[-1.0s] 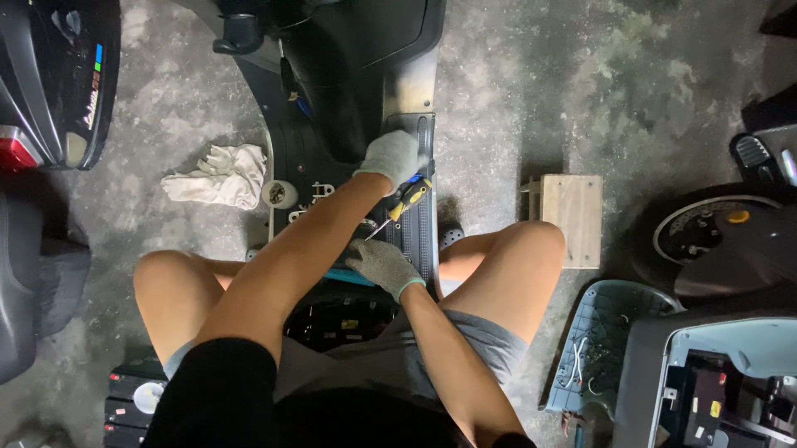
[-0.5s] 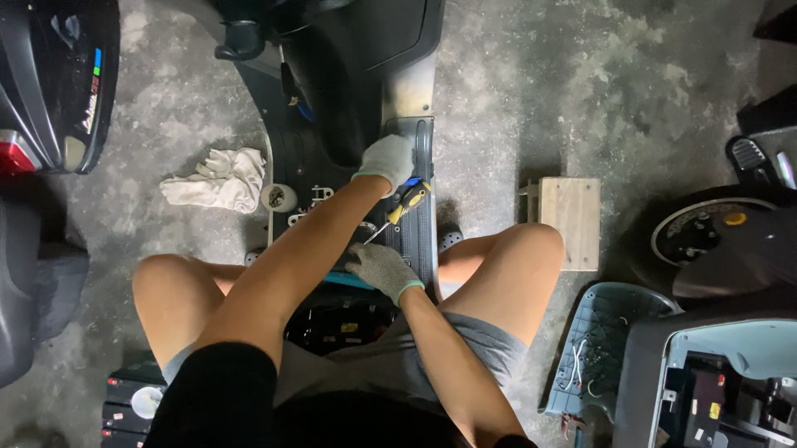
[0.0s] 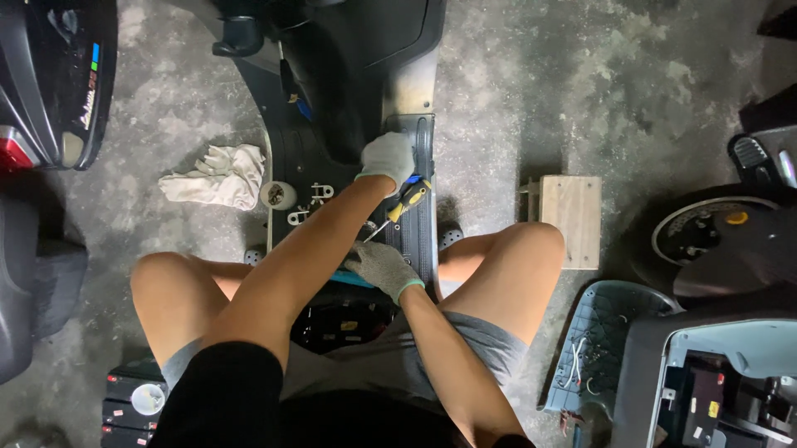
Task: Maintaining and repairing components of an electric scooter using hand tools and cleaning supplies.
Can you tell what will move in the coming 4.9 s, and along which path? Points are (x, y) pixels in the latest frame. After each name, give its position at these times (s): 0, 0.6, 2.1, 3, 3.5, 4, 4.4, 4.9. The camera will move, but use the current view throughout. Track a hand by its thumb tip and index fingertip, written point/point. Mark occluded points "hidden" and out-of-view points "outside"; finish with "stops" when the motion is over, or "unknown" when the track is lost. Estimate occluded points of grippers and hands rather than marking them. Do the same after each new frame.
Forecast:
small dark metal wrench: hidden hidden (289, 146) (305, 157) hidden hidden hidden (406, 168)
left hand: (413, 157)/(407, 153) (407, 155)/(408, 155) (300, 154)/(283, 149) (304, 159)/(295, 157) (298, 160)/(293, 158) (301, 158)/(297, 158) (301, 156)/(298, 156) (412, 173)/(396, 168)
right hand: (347, 262)/(347, 248) (350, 263)/(351, 254) (361, 269)/(356, 260) (359, 263)/(365, 250) (358, 263)/(364, 251) (357, 263)/(362, 253) stops

